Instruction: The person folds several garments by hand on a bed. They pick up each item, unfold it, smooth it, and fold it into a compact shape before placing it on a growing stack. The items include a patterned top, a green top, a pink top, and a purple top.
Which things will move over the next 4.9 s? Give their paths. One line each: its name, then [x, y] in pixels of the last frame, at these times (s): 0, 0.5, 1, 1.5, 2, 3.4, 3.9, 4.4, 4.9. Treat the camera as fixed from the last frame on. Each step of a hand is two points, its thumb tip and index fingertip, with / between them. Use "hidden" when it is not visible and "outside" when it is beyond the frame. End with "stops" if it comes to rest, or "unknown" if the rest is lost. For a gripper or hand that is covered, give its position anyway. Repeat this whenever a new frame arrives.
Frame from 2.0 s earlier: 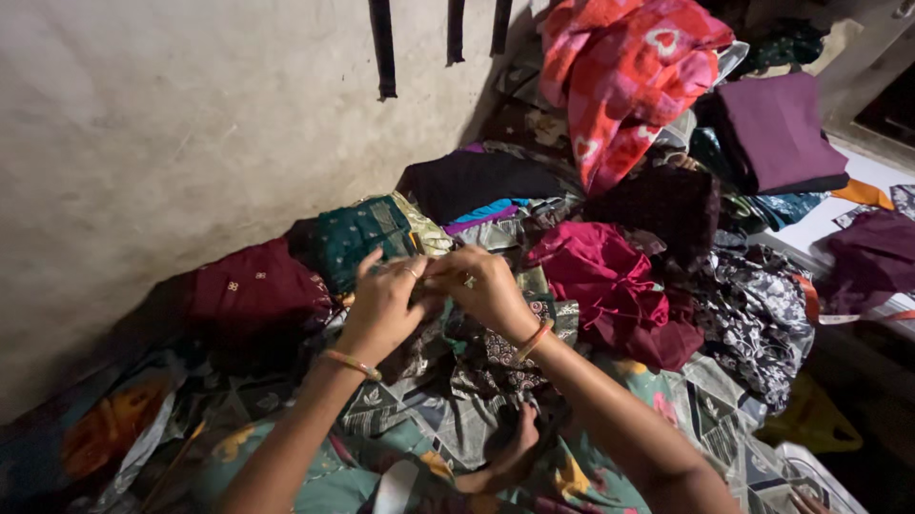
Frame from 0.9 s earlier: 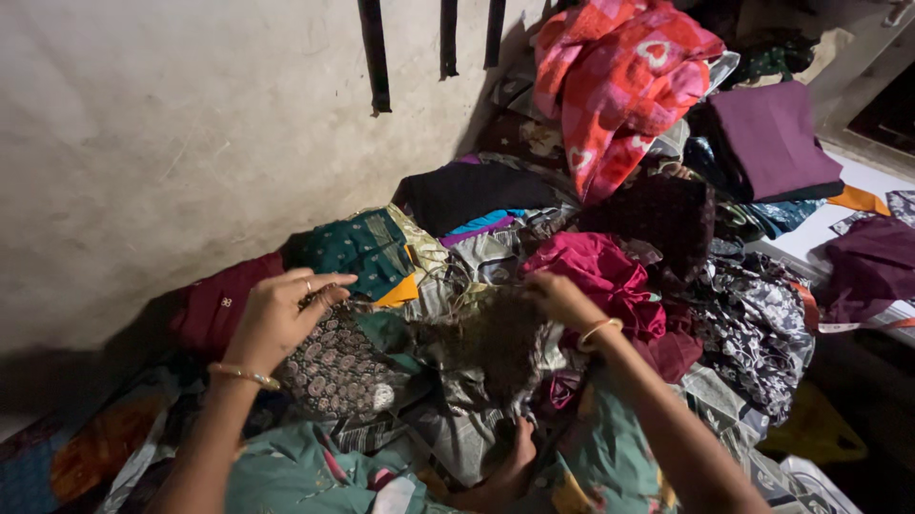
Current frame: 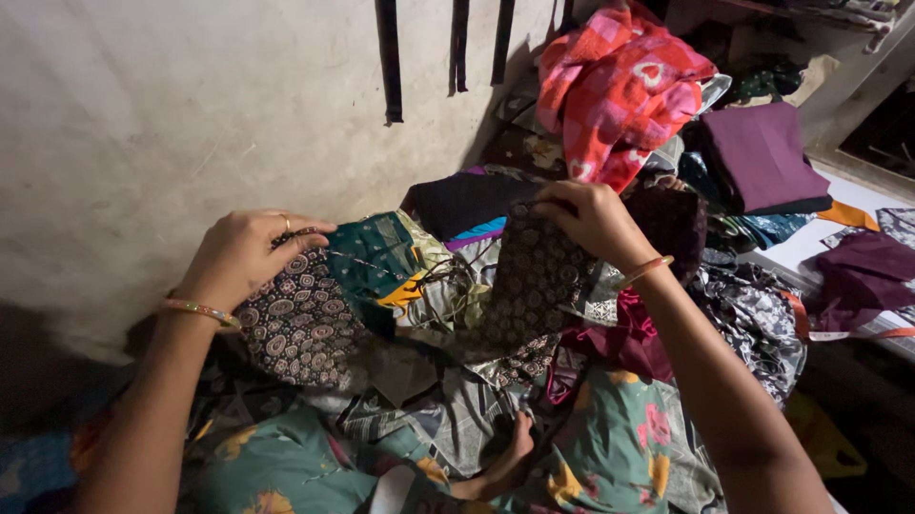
dark floral patterned blouse with green lining: [429, 343] [465, 309] [458, 347] [429, 359] [418, 374] [432, 277] [450, 300] [416, 265] [460, 349]
left hand: [311, 245]/[322, 232] [460, 289]/[453, 267] [431, 273]/[442, 276] [465, 310]/[481, 287] [426, 302]/[437, 300] [395, 286]/[400, 270] [433, 321]/[432, 310] [370, 222]/[385, 206] [372, 260]/[384, 249]
right hand: [540, 210]/[542, 195] [492, 244]/[488, 232] [510, 262]/[519, 259] [444, 294]/[447, 260] [454, 375]/[436, 363] [470, 204]/[478, 203] [458, 173]/[472, 174] [438, 232]/[445, 230] [542, 160]/[546, 163]

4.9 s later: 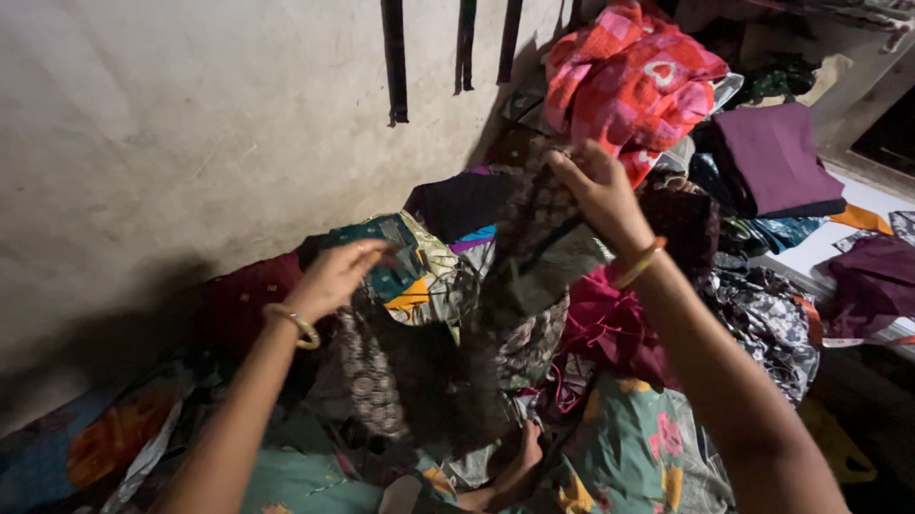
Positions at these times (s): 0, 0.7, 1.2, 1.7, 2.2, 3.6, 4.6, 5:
dark floral patterned blouse with green lining: [465, 350] [486, 311] [518, 305] [460, 334] [448, 356] [446, 342] stops
left hand: [376, 259]/[387, 248] [300, 242]/[317, 223] [405, 129]/[415, 129] [356, 286]/[364, 260] [402, 377]/[401, 360] [414, 380]/[406, 386] [409, 375]/[396, 375] [413, 369]/[405, 374]
right hand: [550, 160]/[554, 163] [586, 212]/[583, 200] [674, 183]/[676, 169] [372, 453]/[354, 420] [506, 360]/[508, 342] [508, 372]/[509, 360] [512, 335]/[519, 332] [499, 335]/[503, 320]

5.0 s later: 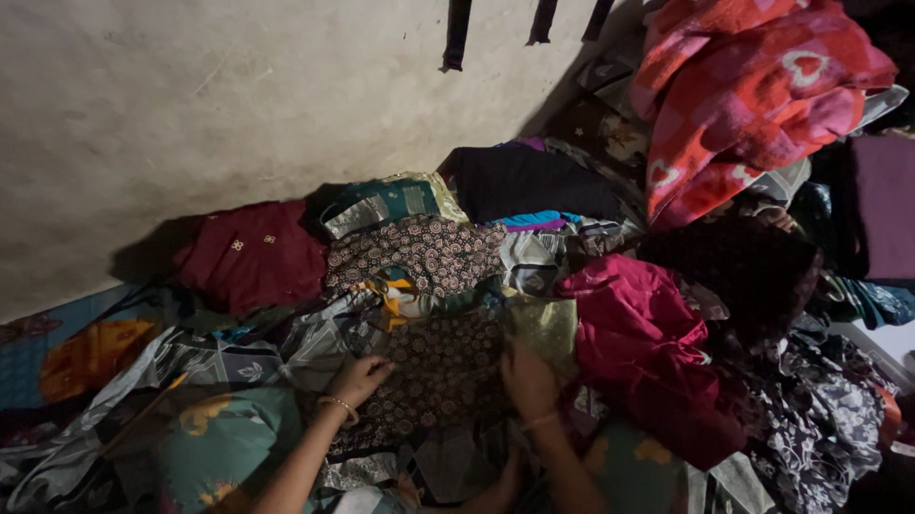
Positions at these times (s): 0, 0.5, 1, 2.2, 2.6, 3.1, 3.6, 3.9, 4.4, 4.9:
left hand: [395, 364]/[388, 363] [392, 355]/[395, 355] [388, 358]/[386, 356] [391, 357]/[376, 315] [407, 379]/[400, 366] [394, 372]/[383, 375] [383, 350]/[379, 349] [379, 380]/[364, 369] [355, 392]/[341, 381] [336, 391]/[337, 378]
right hand: [500, 354]/[509, 336] [518, 345]/[521, 343] [493, 346]/[503, 335] [510, 355]/[505, 331] [518, 350]/[519, 351] [510, 341]/[522, 336] [506, 347]/[518, 344] [495, 353]/[514, 340] [528, 343]/[534, 339] [526, 345]/[538, 342]

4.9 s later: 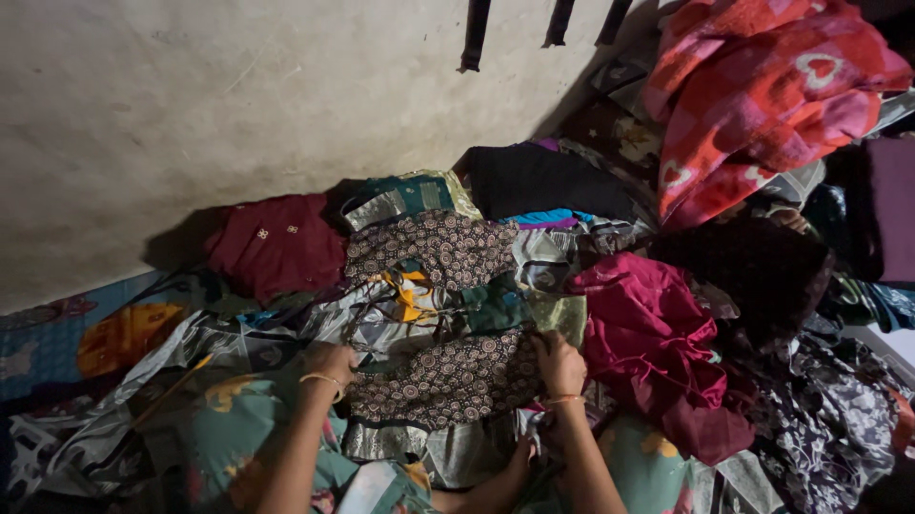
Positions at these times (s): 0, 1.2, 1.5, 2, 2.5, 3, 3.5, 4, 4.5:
dark floral patterned blouse with green lining: [466, 340] [465, 332] [474, 327] [472, 321] [477, 318] [476, 322] [474, 326] stops
left hand: [350, 377]/[352, 365] [417, 335]/[416, 327] [406, 266]/[406, 263] [414, 257]/[411, 261] [426, 257]/[425, 264] [422, 239]/[420, 249] [418, 257]/[413, 241] [424, 277]/[416, 278] [384, 251]/[364, 240]
right hand: [535, 337]/[547, 335] [511, 335]/[520, 327] [538, 273]/[543, 269] [512, 235]/[511, 236] [519, 235]/[514, 246] [532, 228]/[526, 234] [522, 254]/[515, 253] [495, 255]/[512, 254] [494, 253]/[514, 241]

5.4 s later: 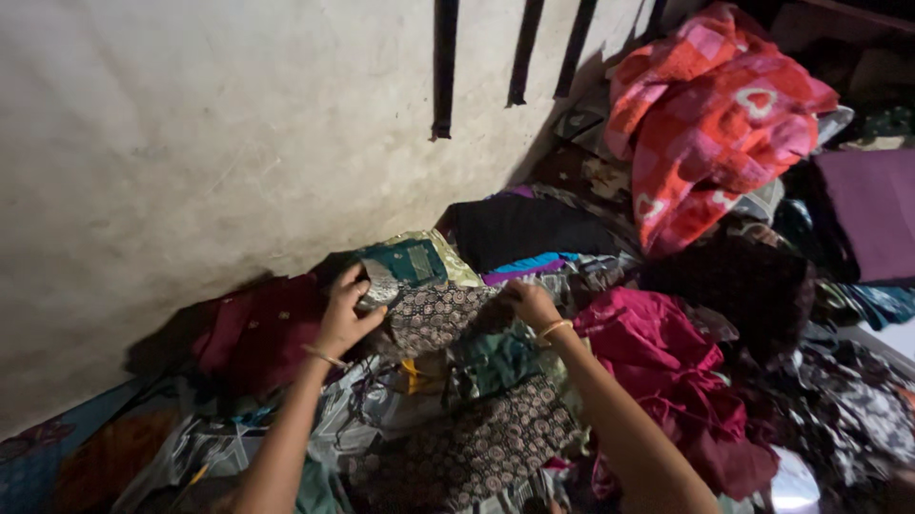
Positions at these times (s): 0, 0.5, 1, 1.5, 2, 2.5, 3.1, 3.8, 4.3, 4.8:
dark floral patterned blouse with green lining: [472, 393] [474, 408] [474, 437] [459, 450] [474, 443] [458, 443] [476, 447] stops
left hand: [383, 308]/[368, 281] [360, 316]/[340, 310] [369, 425]/[373, 421] outside [443, 462]/[424, 450] [445, 385]/[440, 368] [449, 424]/[457, 419] [480, 402]/[473, 422] [483, 456]/[466, 425] [443, 445]/[437, 440]
right hand: [503, 299]/[508, 289] [520, 319]/[522, 306] [551, 349]/[545, 346] [563, 433]/[561, 421] [554, 395]/[551, 379] [484, 422]/[466, 412] [498, 433]/[498, 427] [524, 396]/[525, 385] [538, 399]/[553, 396] [543, 397]/[557, 397]

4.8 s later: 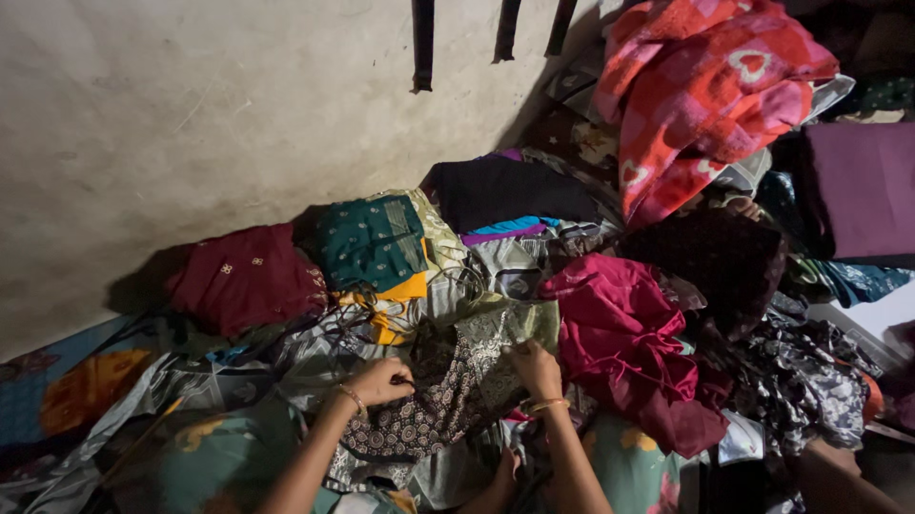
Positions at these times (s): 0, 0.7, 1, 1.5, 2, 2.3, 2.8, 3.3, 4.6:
left hand: [407, 392]/[402, 388] [489, 346]/[477, 340] [466, 328]/[465, 328] [480, 334]/[473, 328] [473, 329]/[464, 330] [471, 327]/[466, 332] [471, 324]/[474, 334] [469, 324]/[472, 333] [497, 339]/[486, 311]
right hand: [506, 350]/[521, 351] [487, 352]/[493, 342] [502, 346]/[503, 334] [494, 341]/[496, 335] [496, 341]/[492, 342] [498, 340]/[493, 337] [479, 357]/[503, 346] [504, 336]/[507, 334] [528, 337]/[531, 334]

